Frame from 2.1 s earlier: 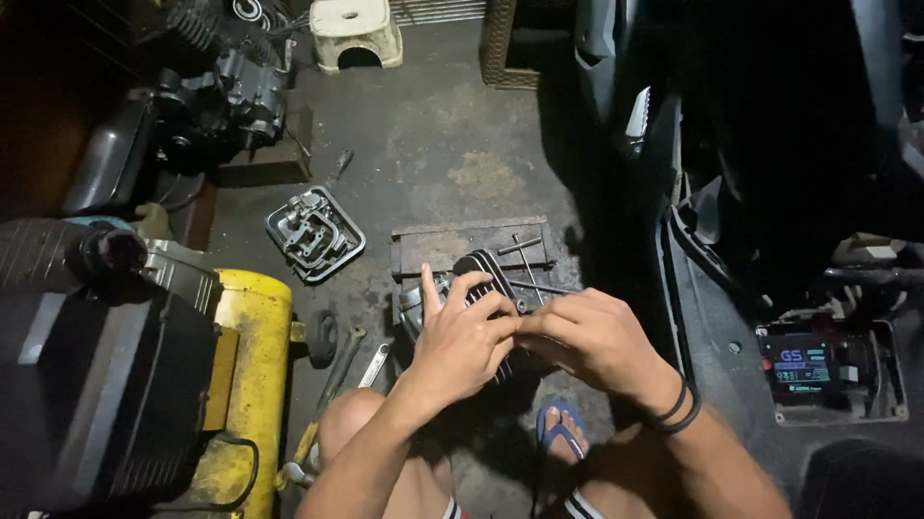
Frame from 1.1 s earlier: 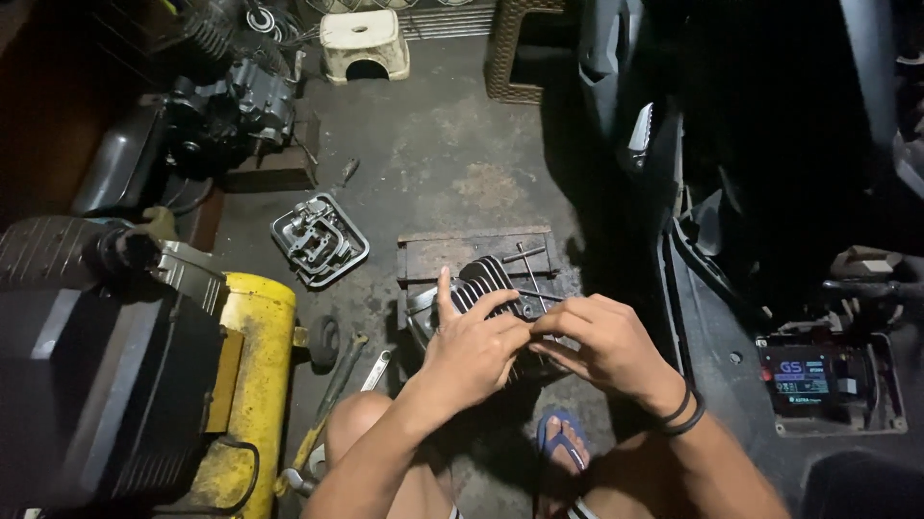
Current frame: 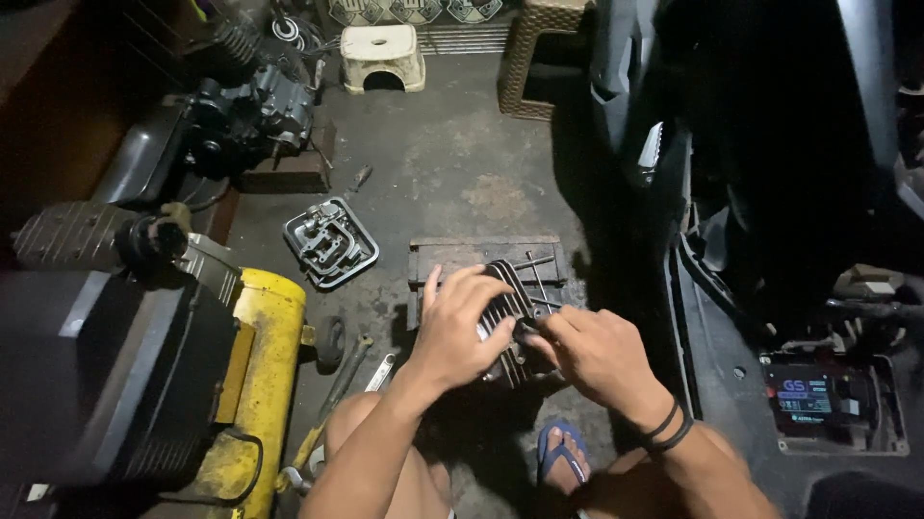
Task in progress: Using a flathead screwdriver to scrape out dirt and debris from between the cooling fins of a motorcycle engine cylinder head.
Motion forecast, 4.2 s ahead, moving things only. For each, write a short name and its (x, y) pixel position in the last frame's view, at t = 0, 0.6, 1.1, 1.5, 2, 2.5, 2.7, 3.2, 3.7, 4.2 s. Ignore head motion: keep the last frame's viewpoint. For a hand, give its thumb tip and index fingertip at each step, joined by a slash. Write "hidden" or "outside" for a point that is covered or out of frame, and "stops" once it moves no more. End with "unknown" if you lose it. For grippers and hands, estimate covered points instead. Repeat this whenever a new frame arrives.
right hand: (535, 338)/(553, 336) (524, 349)/(544, 352) (535, 356)/(534, 340) (524, 338)/(555, 347) (537, 341)/(538, 335) (528, 327)/(540, 311) (536, 344)/(531, 330) (533, 314)/(556, 328) (535, 332)/(528, 314) (540, 314)/(569, 331)

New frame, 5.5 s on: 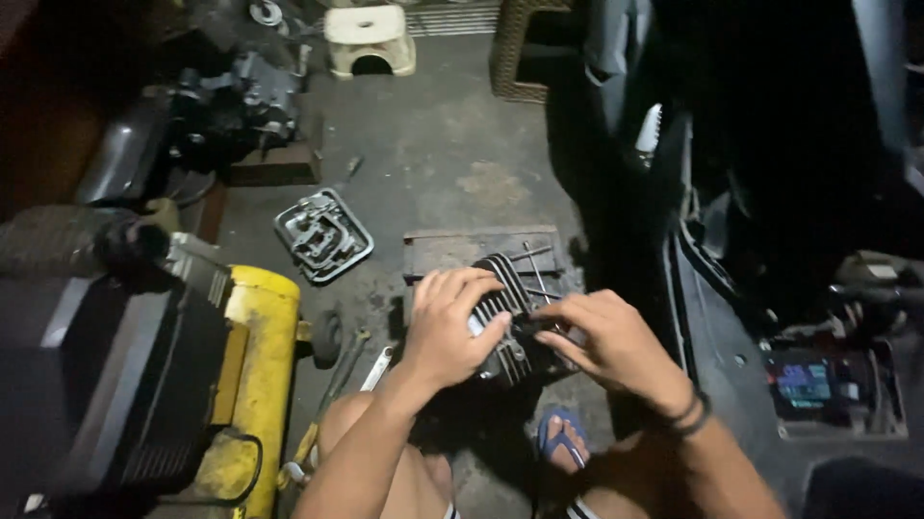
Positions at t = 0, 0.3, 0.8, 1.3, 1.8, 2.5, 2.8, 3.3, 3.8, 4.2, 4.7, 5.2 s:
right hand: (544, 338)/(543, 318) (541, 343)/(550, 334) (517, 343)/(551, 340) (517, 356)/(529, 346) (514, 329)/(538, 330) (533, 343)/(524, 330) (528, 352)/(527, 340) (525, 339)/(527, 321) (518, 343)/(528, 337) (530, 321)/(530, 317) (526, 335)/(546, 337) (551, 344)/(538, 335)

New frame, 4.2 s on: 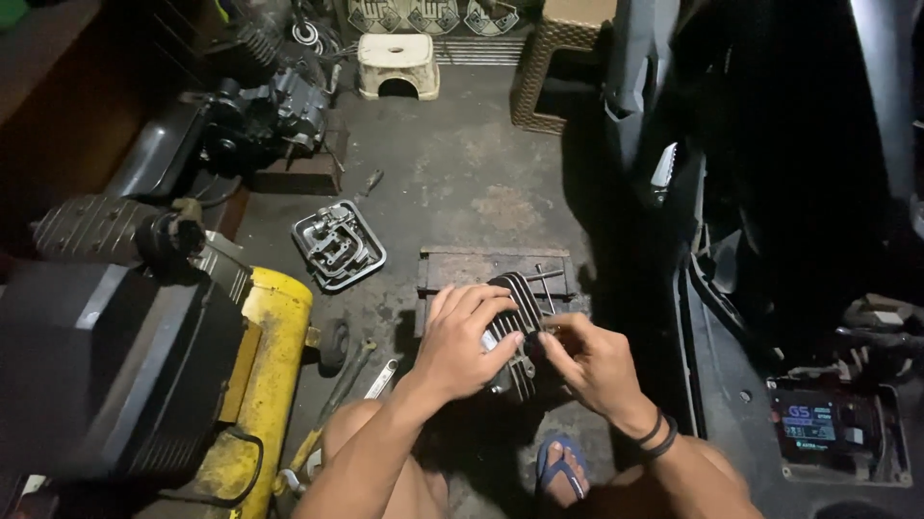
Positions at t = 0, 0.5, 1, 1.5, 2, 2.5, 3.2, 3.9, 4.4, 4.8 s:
small dark metal tool: (541, 340) (546, 346) (549, 351) (548, 346) (548, 340) (534, 352) (552, 352) (544, 351) (552, 346) (553, 356)
right hand: (542, 337)/(543, 334) (538, 351)/(557, 355) (563, 362)/(551, 352) (540, 361)/(557, 361) (555, 339)/(552, 324) (535, 363)/(543, 356) (555, 365)/(548, 350) (540, 350)/(565, 365) (550, 346)/(570, 358) (560, 372)/(556, 356)

